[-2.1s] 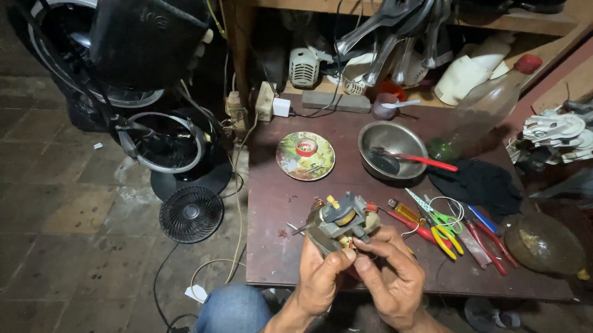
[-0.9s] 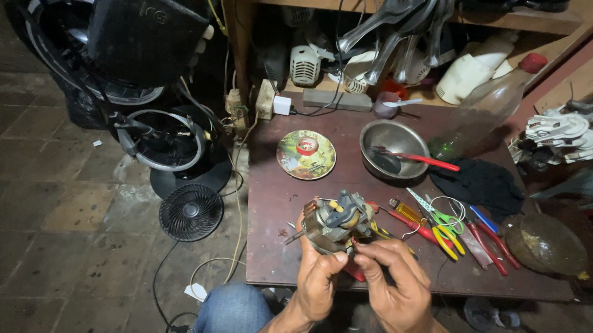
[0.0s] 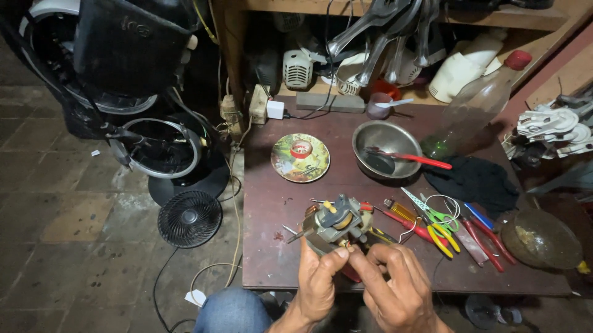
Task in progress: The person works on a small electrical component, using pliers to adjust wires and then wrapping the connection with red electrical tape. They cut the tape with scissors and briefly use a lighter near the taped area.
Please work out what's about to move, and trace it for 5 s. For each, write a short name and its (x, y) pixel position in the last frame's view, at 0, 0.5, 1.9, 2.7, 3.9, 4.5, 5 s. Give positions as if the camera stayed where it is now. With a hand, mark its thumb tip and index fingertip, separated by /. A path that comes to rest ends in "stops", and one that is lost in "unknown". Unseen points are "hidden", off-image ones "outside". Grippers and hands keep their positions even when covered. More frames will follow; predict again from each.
small electric motor: (336, 225) (335, 229) (324, 221) (289, 203) (322, 218) stops
small red-handled screwdriver: (365, 207) (365, 207) (365, 207) (365, 207) (361, 247) (357, 249) (357, 250)
left hand: (343, 250)/(335, 219) (342, 252)/(352, 211) (335, 242)/(336, 211) (300, 221)/(300, 198) (325, 235)/(339, 210) (323, 243)/(340, 215) (334, 241)/(342, 219)
right hand: (375, 261)/(352, 249) (360, 258)/(363, 256) (373, 235)/(373, 234) (404, 213)/(400, 206) (369, 250)/(355, 237) (363, 256)/(350, 237) (361, 259)/(350, 238)

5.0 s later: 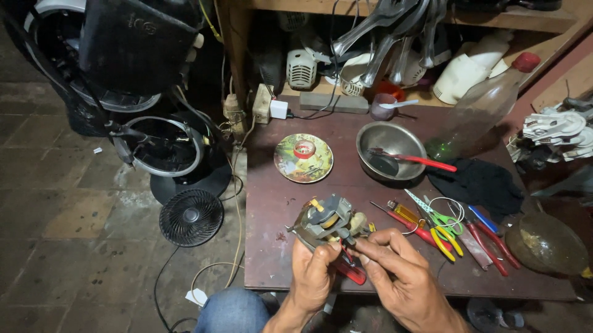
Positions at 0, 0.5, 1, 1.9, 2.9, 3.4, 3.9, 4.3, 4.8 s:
small red-handled screwdriver: (360, 253) (357, 253) (380, 267) (379, 269) (381, 271) (382, 273) (386, 270) (391, 267) (385, 267)
left hand: (337, 243)/(346, 221) (335, 244)/(337, 219) (335, 245)/(340, 222) (325, 247)/(330, 209) (334, 241)/(340, 215) (331, 242)/(338, 211) (339, 240)/(347, 218) (339, 247)/(336, 206) (349, 245)/(344, 211)

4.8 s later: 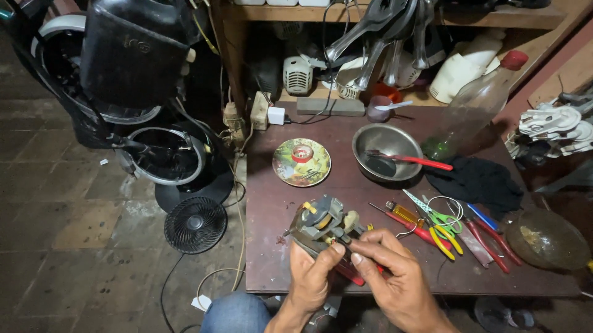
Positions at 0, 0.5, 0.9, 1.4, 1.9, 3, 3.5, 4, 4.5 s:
small electric motor: (323, 225) (323, 226) (323, 228) (327, 229) (320, 224) (319, 206) (313, 201) (288, 197) (282, 192)
small red-handled screwdriver: (376, 266) (375, 267) (375, 270) (380, 272) (379, 258) (411, 234) stops
left hand: (341, 245)/(336, 213) (337, 247)/(332, 216) (337, 250)/(338, 220) (338, 248)/(334, 219) (328, 252)/(331, 217) (319, 229)/(335, 205) (311, 224)/(333, 212) (287, 216)/(305, 201) (288, 202)/(283, 196)
right hand: (357, 258)/(348, 246) (355, 260)/(348, 251) (356, 263)/(347, 255) (357, 262)/(348, 255) (364, 258)/(350, 241) (349, 246)/(346, 229) (358, 245)/(355, 241) (352, 257)/(347, 225) (366, 243)/(356, 226)

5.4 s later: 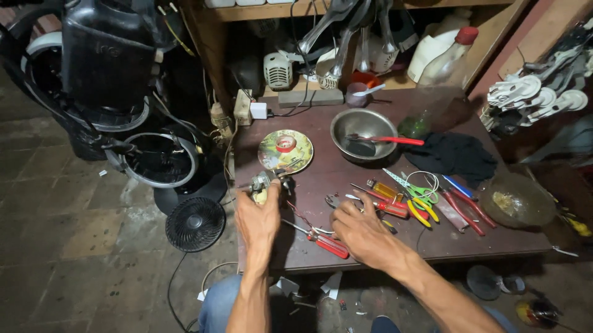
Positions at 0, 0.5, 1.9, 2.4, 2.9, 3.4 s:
small electric motor: (265, 187) (284, 193) (297, 200) stops
black cloth: (452, 155) (452, 155) (444, 154) (546, 74) (393, 332) outside
left hand: (274, 183)/(254, 185) (282, 186)/(277, 200) (267, 188)/(259, 188) (271, 195)/(278, 187) (384, 320)/(394, 292) (352, 324)/(361, 328)
right hand: (336, 235)/(339, 236) (349, 224)/(344, 233) (469, 157)/(471, 151) (592, 82)/outside outside/(375, 299) outside/(342, 324)

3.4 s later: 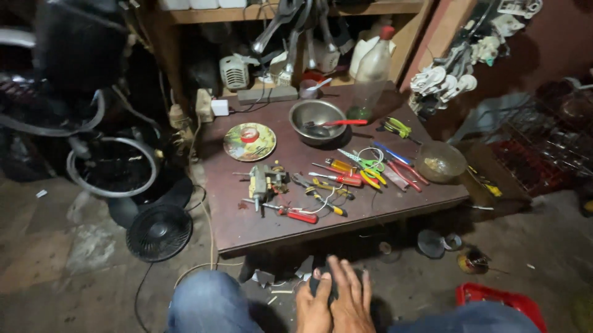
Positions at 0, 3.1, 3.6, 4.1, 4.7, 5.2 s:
black cloth: (334, 285) (391, 206) (399, 161) stops
short white wire: (323, 205) (323, 205) (323, 205) (310, 206) (308, 207) (310, 200)
left hand: (329, 275)/(337, 279) (358, 259)/(367, 257) (287, 207)/(283, 204) (283, 191)/(296, 191) (284, 182)/(289, 181) (282, 181)/(287, 180)
right hand: (320, 303)/(320, 278) (392, 207)/(411, 198) (321, 203)/(318, 180) (316, 199)/(314, 196) (314, 204)/(306, 192) (317, 195)/(310, 188)

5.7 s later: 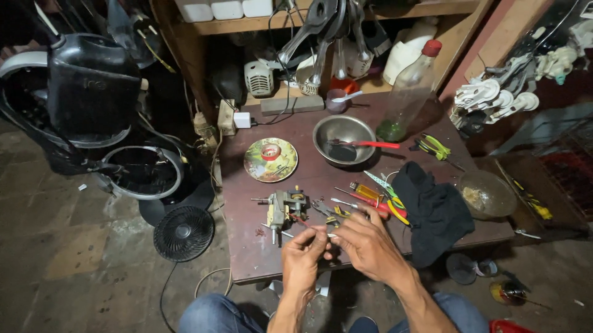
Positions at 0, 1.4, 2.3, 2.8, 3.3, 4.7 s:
black cloth: (434, 212) (434, 212) (418, 208) (420, 261) (459, 275) (429, 163)
roll of red electrical tape: (271, 152) (271, 152) (271, 152) (271, 152) (271, 152) (329, 177)
short white wire: (332, 236) (332, 230) (350, 240) stops
left hand: (326, 233)/(328, 229) (329, 225)/(330, 243) (312, 250)/(314, 252) (428, 254)/(425, 257) (439, 250)/(445, 271) (316, 187)/(321, 179)
right hand: (333, 238)/(335, 240) (346, 223)/(337, 232) (427, 192)/(425, 190) (443, 257)/(449, 241) unknown

